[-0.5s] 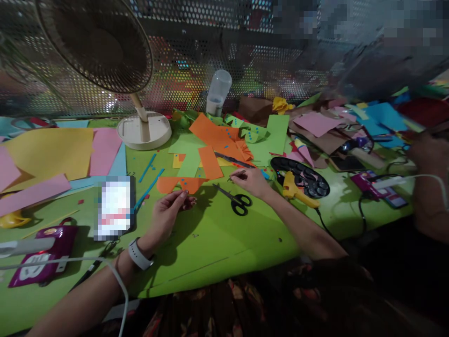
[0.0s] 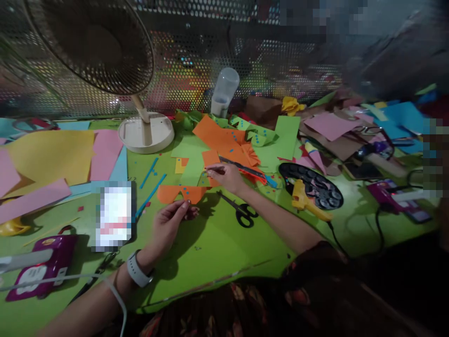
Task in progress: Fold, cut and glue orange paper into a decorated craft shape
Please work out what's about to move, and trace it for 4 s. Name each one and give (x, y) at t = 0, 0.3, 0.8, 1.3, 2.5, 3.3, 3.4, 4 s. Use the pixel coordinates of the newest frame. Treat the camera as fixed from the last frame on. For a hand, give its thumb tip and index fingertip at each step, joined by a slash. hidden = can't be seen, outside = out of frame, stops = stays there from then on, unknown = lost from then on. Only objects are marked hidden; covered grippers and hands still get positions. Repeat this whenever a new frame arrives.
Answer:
orange paper cutout with blue dots: (182, 195) (188, 199) stops
metal tweezers: (214, 168) (205, 161) (189, 157) stops
left hand: (190, 204)/(191, 203) (194, 211)/(199, 210) (193, 211)/(199, 211) stops
right hand: (208, 173)/(205, 171) (199, 164)/(197, 162) (182, 157)/(181, 157) stops

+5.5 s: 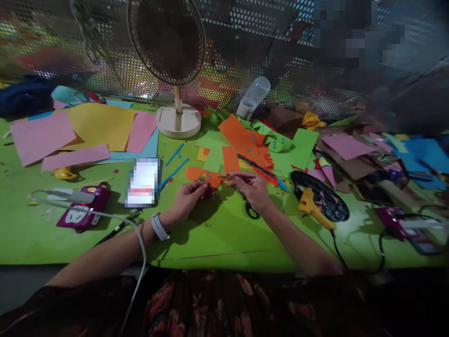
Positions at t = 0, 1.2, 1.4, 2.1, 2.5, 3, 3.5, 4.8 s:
orange paper cutout with blue dots: (206, 176) (208, 177) (208, 178) (209, 178) (210, 179) (211, 180) (212, 182) (216, 186)
metal tweezers: (237, 178) (237, 186) (235, 193) (234, 193) (235, 191) (236, 188) (239, 190) (240, 194)
left hand: (210, 185)/(213, 187) (212, 189)/(215, 191) (212, 188)/(215, 189) (211, 189)/(215, 190) (212, 191)/(216, 191) (215, 193)/(218, 194) (215, 193)/(217, 195) (218, 198)/(220, 204)
right hand: (231, 178)/(229, 175) (229, 189)/(227, 182) (228, 196)/(224, 188) (228, 196)/(224, 190) (229, 194)/(226, 187) (231, 190)/(229, 183) (232, 192)/(230, 187) (232, 195)/(228, 192)

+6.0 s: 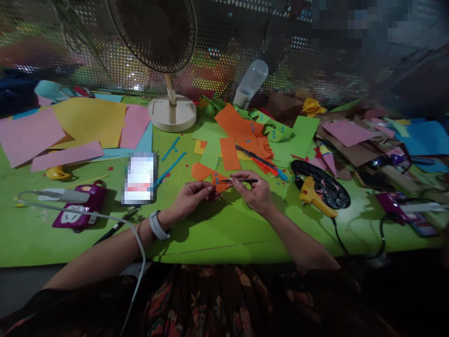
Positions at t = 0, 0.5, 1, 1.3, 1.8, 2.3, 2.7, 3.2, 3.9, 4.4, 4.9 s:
orange paper cutout with blue dots: (213, 176) (213, 176) (213, 176) (213, 175) (208, 177) (219, 183) (230, 192) (228, 196) (229, 191) (229, 192) (226, 200)
metal tweezers: (238, 181) (239, 182) (241, 177) (238, 182) (233, 173) (240, 170) (238, 179) (243, 176) (259, 183) (253, 181) (253, 181)
yellow hot glue gun: (313, 195) (313, 195) (313, 195) (313, 195) (313, 195) (313, 195) (313, 195) (313, 195) (313, 195) (313, 193) (323, 185)
left hand: (215, 188)/(217, 189) (214, 188)/(216, 190) (216, 188)/(217, 192) (216, 190)/(218, 194) (215, 189)/(213, 195) (207, 188)/(215, 177) (214, 190)/(219, 179) (214, 199)/(210, 198) (213, 196)/(208, 194) (212, 197)/(209, 195) (209, 194)/(218, 185)
right hand: (232, 183)/(232, 177) (231, 183)/(231, 178) (238, 180)/(235, 174) (228, 182)/(225, 175) (222, 188)/(220, 179) (234, 185)/(231, 174) (247, 193)/(238, 191) (245, 186)/(238, 184) (273, 196)/(262, 190) (310, 200)/(314, 186) (320, 194)/(324, 188)

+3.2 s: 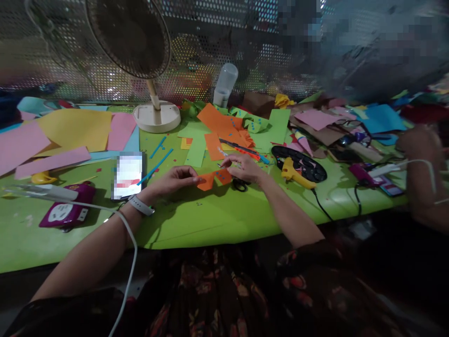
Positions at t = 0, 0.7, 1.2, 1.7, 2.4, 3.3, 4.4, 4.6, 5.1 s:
orange paper cutout with blue dots: (213, 178) (214, 175) (214, 176) (213, 183) (197, 174) (205, 180) (211, 171) (210, 169) (205, 171)
metal tweezers: (228, 164) (244, 170) (239, 169) stops
yellow hot glue gun: (293, 173) (293, 173) (293, 172) (300, 163) (230, 156) (229, 165) (234, 158) (247, 147) (233, 169)
left hand: (200, 181)/(197, 182) (199, 180)/(195, 180) (199, 181)/(197, 182) (196, 180)/(204, 172) (188, 183)/(191, 180) (184, 171)/(187, 169) (193, 167)/(193, 167) (192, 168)/(191, 167) (195, 170)/(194, 170)
right hand: (229, 170)/(222, 169) (256, 177)/(246, 174) (292, 179)/(293, 166) (298, 171)/(302, 166) (226, 168)/(226, 167) (218, 180)/(218, 169) (224, 170)/(226, 166) (235, 157)/(236, 159) (222, 181)/(227, 178)

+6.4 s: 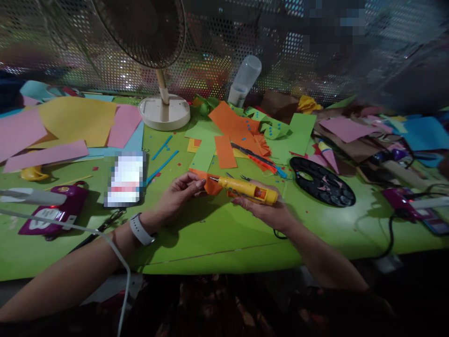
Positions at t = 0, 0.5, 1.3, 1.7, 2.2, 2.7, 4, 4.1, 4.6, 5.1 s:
orange paper cutout with blue dots: (213, 183) (210, 182) (203, 165) (195, 150) (178, 139) (179, 142) (184, 147) stops
metal tweezers: (248, 179) (248, 179) (248, 179) (248, 179) (248, 179) (261, 180) (227, 157) (227, 158) (221, 161) (220, 162)
yellow hot glue gun: (247, 189) (246, 188) (311, 190) (316, 193) stops
left hand: (203, 182)/(201, 183) (203, 182)/(201, 182) (189, 167)/(184, 165) (175, 154)/(170, 154) (157, 142)/(153, 143) (161, 144)/(157, 145) (167, 148)/(162, 148) stops
right hand: (233, 202)/(235, 195) (233, 202)/(241, 199) (302, 197)/(312, 180) (313, 199)/(316, 188) (254, 183)/(256, 179) (255, 173)/(251, 161) (222, 157)/(219, 158) (220, 158)/(218, 159) (217, 162)/(213, 163) (217, 163)/(213, 164)

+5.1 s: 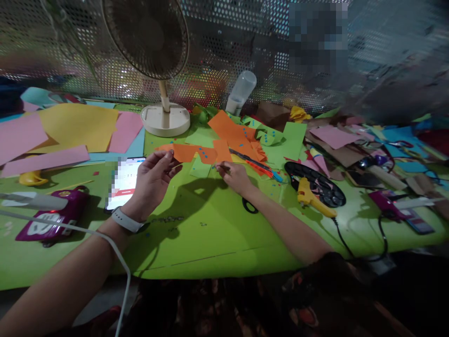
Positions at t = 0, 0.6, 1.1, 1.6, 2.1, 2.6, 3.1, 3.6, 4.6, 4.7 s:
orange paper cutout with blue dots: (189, 154) (190, 154) (192, 159) (208, 177) (209, 181) (208, 180) (205, 176) stops
metal tweezers: (220, 167) (221, 166) (228, 163) (231, 166) (227, 172) (228, 172) (229, 169) (228, 170) (225, 187) (225, 187)
left hand: (173, 154)/(169, 155) (175, 155)/(170, 156) (179, 159)/(175, 160) (198, 176)/(195, 177) stops
right hand: (217, 167)/(213, 169) (217, 166)/(213, 168) (224, 161)/(221, 162) (223, 165)/(220, 163) (217, 174)/(213, 171) (221, 171)/(219, 167) (220, 167)/(219, 168) (220, 169)/(220, 169) (216, 188)/(206, 179) (216, 187)/(206, 180)

